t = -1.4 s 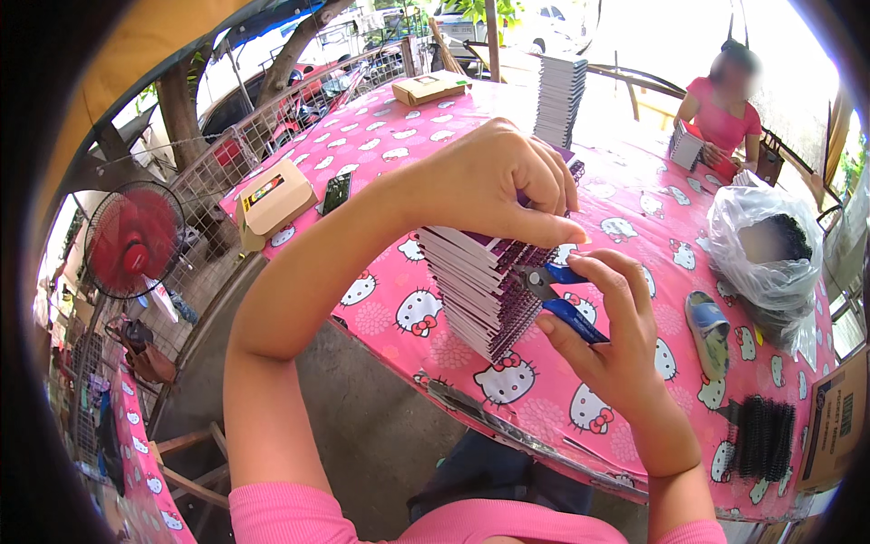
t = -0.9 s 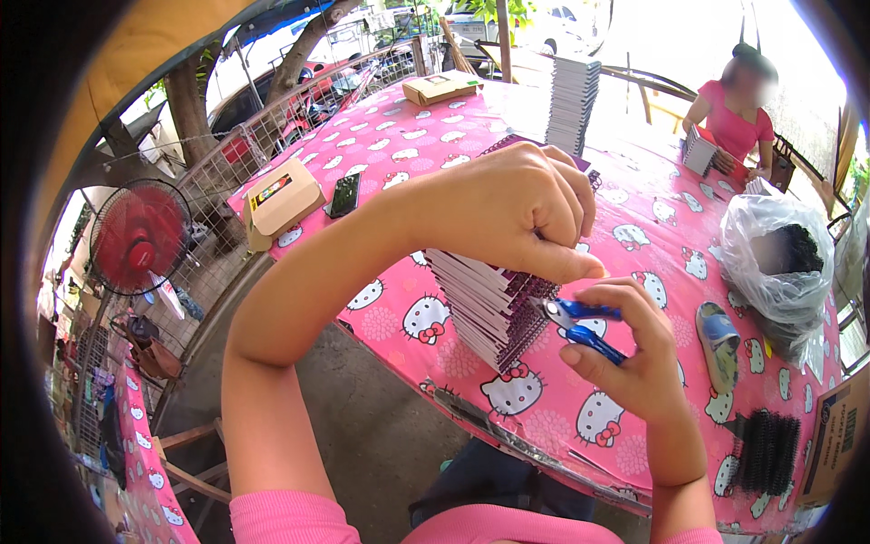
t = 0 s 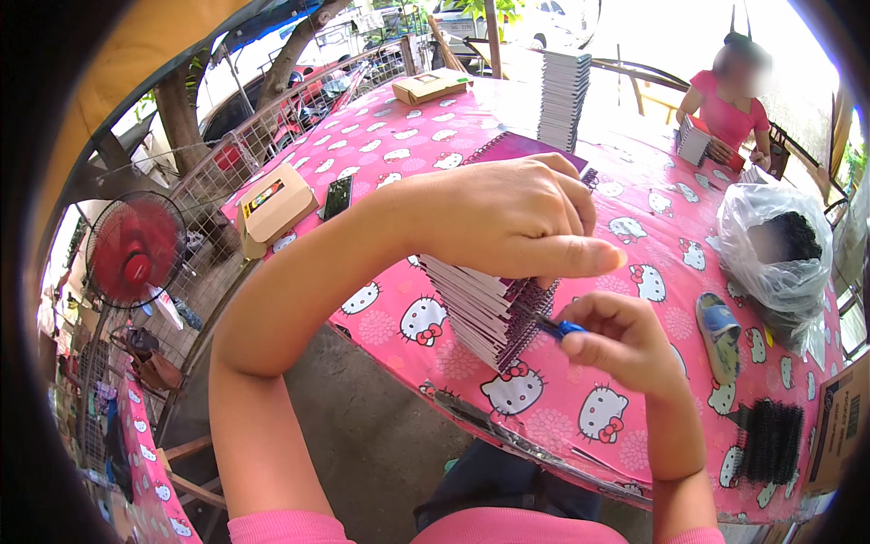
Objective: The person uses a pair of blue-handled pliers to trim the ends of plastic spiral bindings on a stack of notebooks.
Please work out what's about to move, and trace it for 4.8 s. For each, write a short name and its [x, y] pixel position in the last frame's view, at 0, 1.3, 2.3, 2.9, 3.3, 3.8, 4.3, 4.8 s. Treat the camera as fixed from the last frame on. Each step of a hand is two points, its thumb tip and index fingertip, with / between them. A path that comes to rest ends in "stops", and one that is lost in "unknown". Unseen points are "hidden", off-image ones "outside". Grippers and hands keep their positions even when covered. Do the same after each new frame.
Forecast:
blue-handled pliers: [560, 329] [561, 344] [557, 342] [554, 344] [546, 359] [550, 339] [547, 344] [554, 345]
left hand: [598, 269]/[539, 270] [552, 296]/[517, 284] [476, 298]/[501, 295] [482, 306]/[486, 298] [484, 302]/[485, 300] [483, 304]/[485, 302] [476, 312]/[473, 309] [473, 326]/[479, 321]
right hand: [560, 342]/[558, 325] [548, 357]/[557, 329] [546, 364]/[575, 316] [538, 363]/[556, 324] [541, 349]/[542, 354] [540, 348]/[547, 341] [531, 359]/[549, 329] [539, 355]/[566, 321]

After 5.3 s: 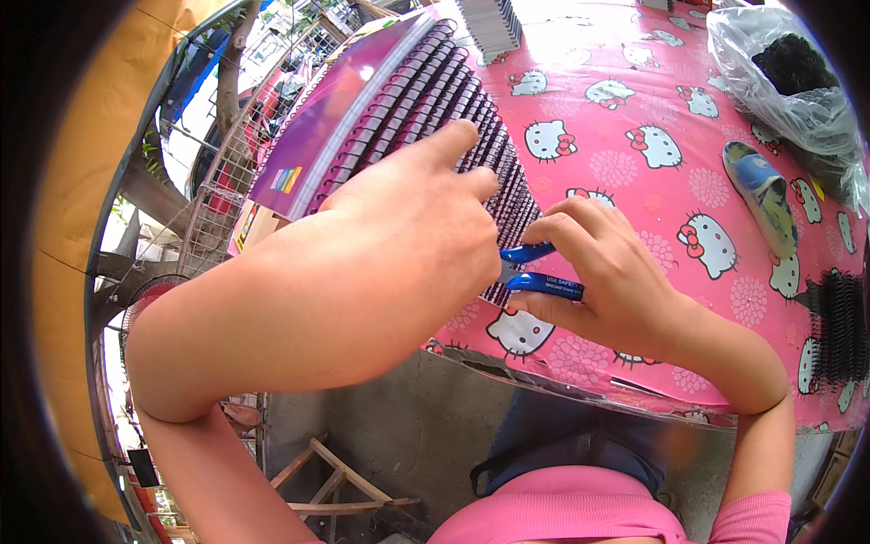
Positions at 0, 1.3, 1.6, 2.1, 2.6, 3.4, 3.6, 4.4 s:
blue-handled pliers: [533, 271] [529, 275] [526, 288] [534, 300] [531, 292] [529, 285] [525, 290] [531, 293]
left hand: [401, 278]/[419, 267] [415, 288]/[441, 258] [420, 286]/[451, 252] [438, 287]/[459, 252] [431, 283]/[457, 249] [429, 294]/[449, 270] [431, 294]/[458, 265] [428, 303]/[458, 269]
right hand: [518, 301]/[535, 243] [519, 300]/[533, 249] [511, 298]/[546, 290] [514, 288]/[543, 289] [518, 294]/[549, 299] [522, 304]/[536, 257] [512, 303]/[550, 296] [518, 305]/[550, 292]

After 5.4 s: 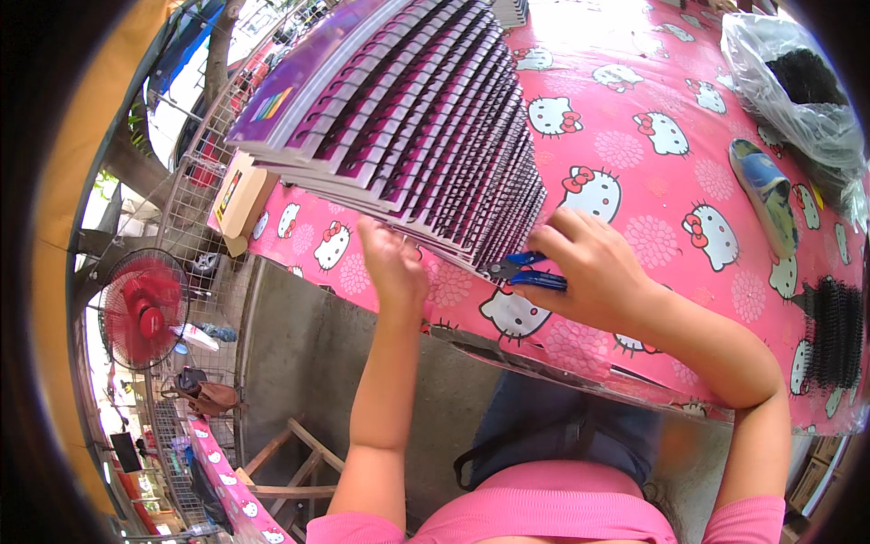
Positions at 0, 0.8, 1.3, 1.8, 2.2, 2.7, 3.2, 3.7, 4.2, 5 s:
blue-handled pliers: [526, 271] [536, 291] [538, 274] [531, 279] [539, 282] [535, 284] [552, 290] [546, 284] [538, 278] [561, 298]
left hand: [360, 213]/[379, 195] [390, 209]/[402, 187] [391, 207]/[407, 184] [391, 207]/[410, 188] [391, 210]/[412, 192] [370, 241]/[367, 220] [476, 279]/[498, 259] [470, 284]/[471, 269] [439, 354]/[481, 311] [490, 292]/[512, 263]
right hand: [525, 288]/[539, 253] [520, 286]/[548, 287] [531, 289]/[555, 271] [536, 294]/[545, 253] [540, 301]/[558, 273] [544, 303]/[541, 268] [556, 308]/[558, 268] [545, 309]/[551, 266] [540, 293]/[562, 277] [556, 313]/[563, 271]

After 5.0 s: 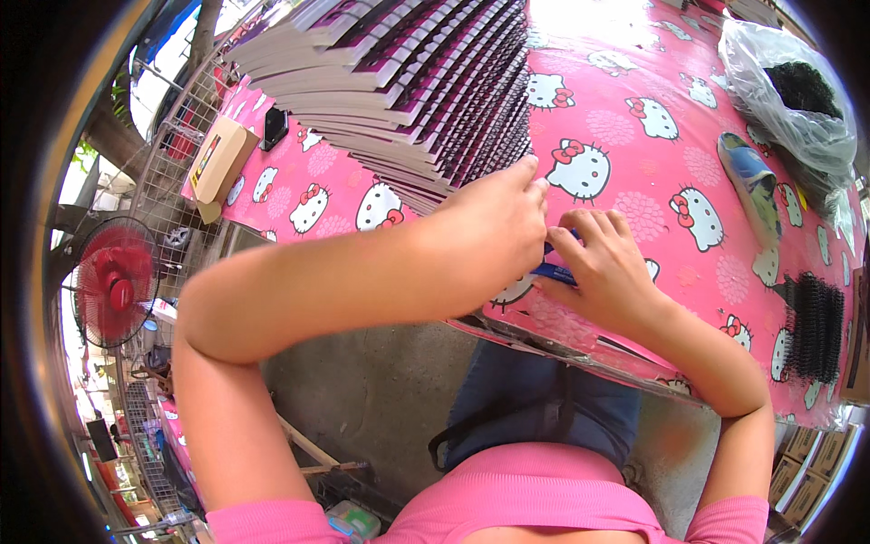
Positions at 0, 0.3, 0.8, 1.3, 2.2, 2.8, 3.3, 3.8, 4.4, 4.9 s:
blue-handled pliers: [549, 265] [540, 252] [545, 264] [540, 258] [536, 254] [528, 259] [536, 246] [537, 254] stops
left hand: [479, 253]/[503, 225] [469, 242]/[464, 236] [464, 251]/[469, 234] [454, 256]/[470, 239] [468, 254]/[472, 240] [470, 250]/[473, 235] [472, 252]/[475, 237] [476, 251]/[479, 233] [481, 264]/[493, 237] [371, 270]/[361, 229]
right hand: [544, 281]/[553, 238] [533, 270]/[542, 226] [514, 251]/[545, 253] [539, 280]/[548, 236] [533, 272]/[540, 231] [522, 273]/[535, 237] [526, 270]/[548, 237] [531, 282]/[546, 238] stops

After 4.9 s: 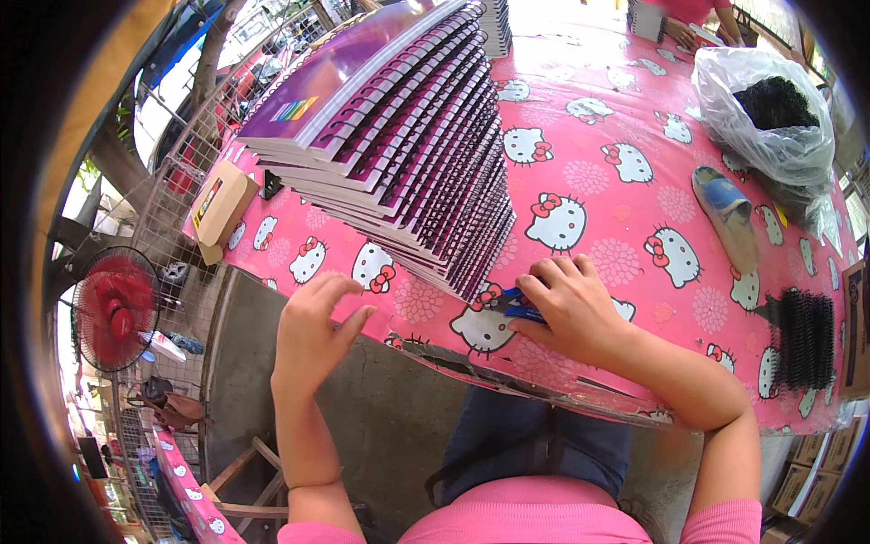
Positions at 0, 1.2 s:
blue-handled pliers: [517, 305] [574, 323]
stack of purple spiral notebooks: [405, 156] [449, 136]
left hand: [365, 322]/[355, 285] [471, 262]/[441, 219]
right hand: [517, 325]/[523, 284] [541, 298]/[554, 248]

